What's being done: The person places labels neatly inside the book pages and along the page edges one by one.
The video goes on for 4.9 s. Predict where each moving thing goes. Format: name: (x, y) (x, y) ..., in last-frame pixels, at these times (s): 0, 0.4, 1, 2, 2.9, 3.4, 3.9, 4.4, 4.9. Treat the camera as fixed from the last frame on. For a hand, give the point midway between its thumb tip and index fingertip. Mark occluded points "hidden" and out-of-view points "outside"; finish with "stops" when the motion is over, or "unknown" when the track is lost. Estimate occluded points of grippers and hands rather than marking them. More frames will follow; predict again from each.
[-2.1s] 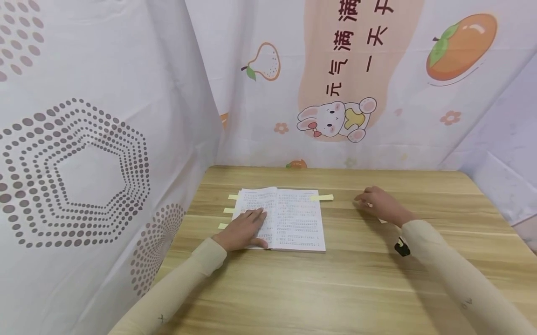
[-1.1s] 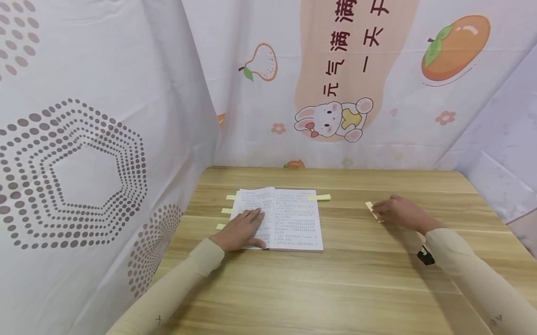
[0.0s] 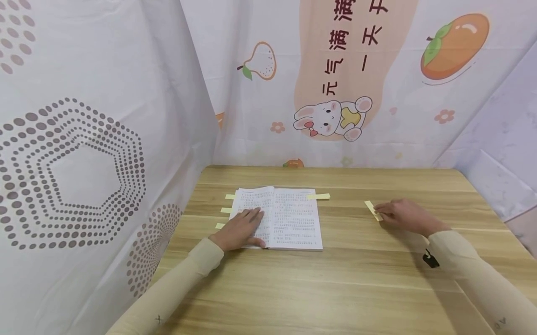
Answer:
right hand: (380, 217) (381, 213) (379, 209) (371, 209) (371, 206) (372, 209) (372, 207) stops

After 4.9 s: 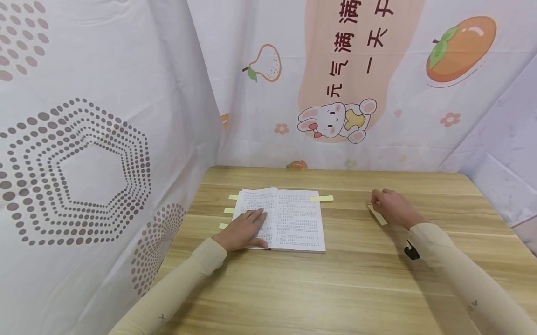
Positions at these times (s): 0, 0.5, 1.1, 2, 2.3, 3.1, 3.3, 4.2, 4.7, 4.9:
yellow sticky label: (375, 208) (368, 203) (356, 206) (323, 213) (318, 214) (319, 215) (319, 215) (317, 214) (320, 214) (325, 212)
right hand: (375, 206) (368, 204) (351, 208) (323, 214) (320, 214) (317, 217) (317, 218) (316, 219) (324, 215) (339, 211)

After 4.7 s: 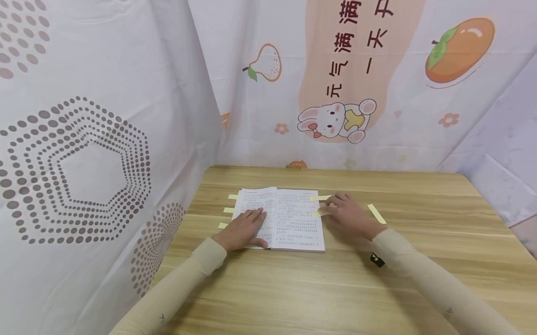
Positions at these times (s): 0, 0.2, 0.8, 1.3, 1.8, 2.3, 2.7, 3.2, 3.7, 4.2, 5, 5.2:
right hand: (324, 215) (338, 211) (377, 216) (380, 223) (382, 219) (383, 217) (380, 211) (383, 211) (382, 214) (378, 216) (373, 211) (374, 211)

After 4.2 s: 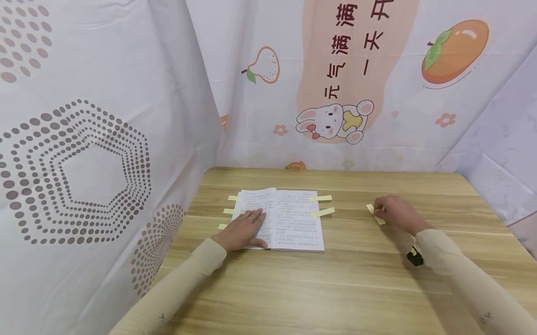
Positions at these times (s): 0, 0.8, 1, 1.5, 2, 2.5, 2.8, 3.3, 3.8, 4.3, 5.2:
right hand: (376, 216) (372, 211) (372, 211) (370, 211) (371, 209) (372, 206) (371, 205) (374, 204) (375, 202) (375, 207) (362, 213)

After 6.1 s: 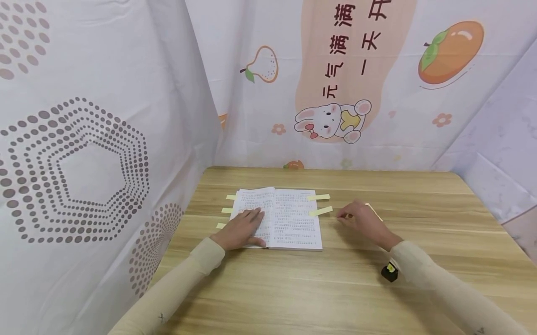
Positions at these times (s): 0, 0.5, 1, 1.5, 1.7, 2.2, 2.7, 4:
yellow sticky label: (340, 216) (327, 226) (319, 231) (317, 232) (317, 232) (318, 232) (318, 232) (325, 233)
right hand: (337, 221) (324, 230) (317, 233) (317, 237) stops

